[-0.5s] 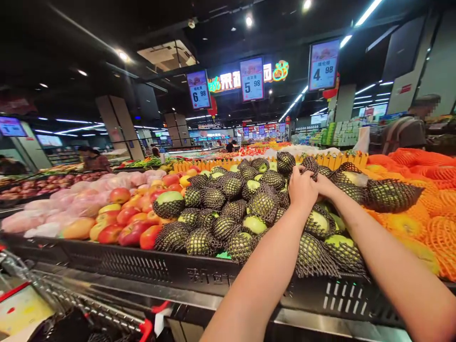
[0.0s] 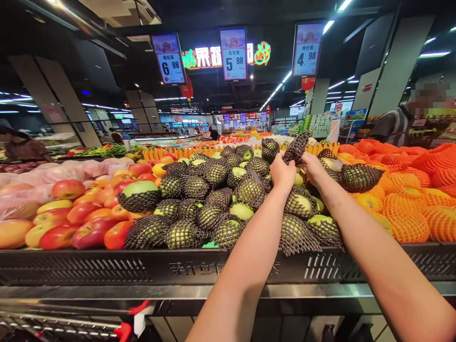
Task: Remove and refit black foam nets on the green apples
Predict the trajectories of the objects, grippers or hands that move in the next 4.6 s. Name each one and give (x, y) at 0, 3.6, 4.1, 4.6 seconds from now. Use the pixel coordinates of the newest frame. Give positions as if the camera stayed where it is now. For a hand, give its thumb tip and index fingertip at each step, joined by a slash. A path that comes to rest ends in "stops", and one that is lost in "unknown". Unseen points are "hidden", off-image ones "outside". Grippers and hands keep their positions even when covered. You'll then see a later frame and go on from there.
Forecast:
black foam net: (296, 149) (295, 153) (278, 153) (283, 164)
green apple: (299, 178) (297, 155) (280, 156) (283, 166)
left hand: (291, 161)/(287, 156) (285, 156)/(278, 145) (280, 168)/(270, 147) (293, 175)/(278, 164)
right hand: (295, 151)/(298, 157) (300, 145)/(298, 147) (304, 187)/(301, 188) (315, 204)/(295, 197)

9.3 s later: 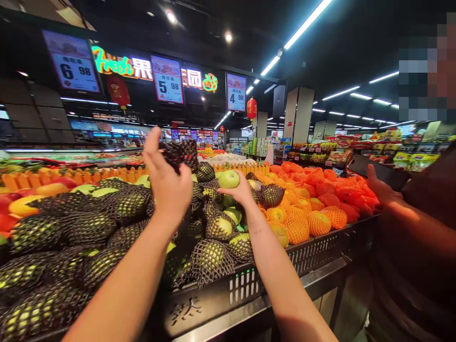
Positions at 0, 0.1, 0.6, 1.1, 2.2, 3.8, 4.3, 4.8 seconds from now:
black foam net: (180, 155) (205, 162) (189, 176) (216, 181) (226, 193) (226, 182) (252, 172) hidden
green apple: (229, 180) (226, 180) (214, 188) (225, 196) (227, 202) (229, 180) (254, 171) hidden
left hand: (184, 162)/(169, 134) (201, 166)/(197, 156) (196, 176)/(192, 175) (207, 169)/(208, 173) (218, 189)/(210, 192) (216, 174)/(214, 178) (230, 198)/(228, 197) (239, 229)/(239, 212)
right hand: (216, 190)/(229, 173) (217, 193)/(227, 172) (213, 197)/(225, 184) (227, 208)/(222, 190) (232, 185)/(240, 188) (231, 180)/(233, 181) (251, 164)/(250, 166) unknown

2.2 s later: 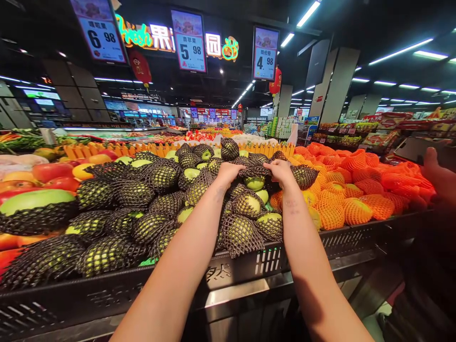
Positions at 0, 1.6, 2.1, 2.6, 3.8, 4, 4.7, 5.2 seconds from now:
black foam net: (254, 172) (256, 159) (286, 149) hidden (272, 176) (273, 176) (273, 176) hidden
green apple: (255, 181) (259, 157) (290, 149) hidden (273, 177) (274, 177) (274, 177) hidden
green apple: (261, 197) (261, 197) (261, 197) (267, 196) (226, 158) (227, 158) (227, 157) (219, 152)
left hand: (246, 167)/(238, 169) (246, 150)/(243, 155) (259, 177)/(256, 176) (267, 209)/(266, 192) (243, 172)/(233, 159) (244, 172)/(233, 159) (244, 173)/(235, 158) (238, 168)/(230, 150)
right hand: (260, 164)/(269, 167) (258, 159)/(260, 159) (286, 140)/(283, 142) unknown

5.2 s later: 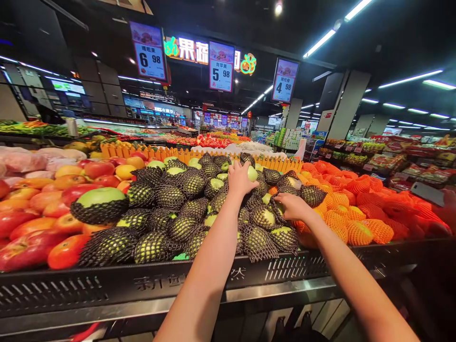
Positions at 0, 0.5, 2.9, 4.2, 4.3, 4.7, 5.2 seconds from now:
green apple: (251, 174) (268, 177) (272, 178) (279, 176) stops
black foam net: hidden (279, 179) (269, 187) (274, 178) stops
left hand: (257, 183)/(251, 167) (260, 169)/(262, 176) (266, 167)/(270, 172) (264, 176)/(262, 176) (262, 174)/(262, 176) (263, 175)/(260, 177) (263, 179)/(267, 173)
right hand: (285, 213)/(274, 202) (264, 183)/(277, 173) (275, 181)/(270, 178) (274, 181)/(282, 173) (273, 181)/(282, 172) stops

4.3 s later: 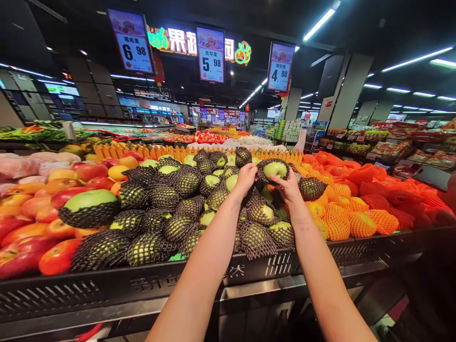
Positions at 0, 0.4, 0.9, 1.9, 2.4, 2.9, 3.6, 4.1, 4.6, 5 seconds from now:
green apple: (275, 171) (271, 172) (273, 173) (278, 169) (269, 169) (284, 175) (287, 187) (287, 187) hidden hidden
black foam net: (271, 173) (269, 174) (272, 172) (276, 173) (270, 172) (281, 177) (286, 188) (286, 188) hidden hidden
left hand: (257, 169)/(257, 171) (258, 170)/(255, 173) (258, 174)/(262, 168) (264, 176)/(267, 169) (271, 184)/(264, 157) (276, 196)/(273, 181) (262, 209)/(264, 207) (245, 166)/(245, 170) (247, 190)/(236, 178) (244, 191)/(233, 174)

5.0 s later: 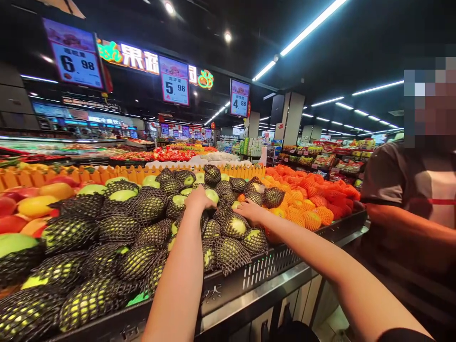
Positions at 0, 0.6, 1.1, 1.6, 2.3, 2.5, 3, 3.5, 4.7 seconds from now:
green apple: (211, 198) (202, 189) (206, 192) (212, 203) (212, 205) (212, 205) (212, 205) (212, 205) (189, 179)
green apple in black net: hidden (223, 188) (223, 188) (223, 188) (223, 189) (227, 186) (224, 179) (220, 179) (223, 189)
left hand: (216, 207)/(203, 191) (209, 200)/(197, 182) (210, 204)/(201, 185) (217, 209)/(209, 196) (211, 190)/(208, 193) (216, 181)/(215, 182) (228, 181)/(219, 176) (219, 176)/(214, 174) (202, 181)/(178, 173)
right hand: (253, 223)/(233, 212) (218, 192)/(219, 195) (221, 197)/(220, 194) (228, 189)/(226, 181) (219, 195)/(228, 187) (231, 177)/(232, 179) (234, 176)/(230, 179) (222, 191)/(228, 169) (231, 198)/(238, 177)

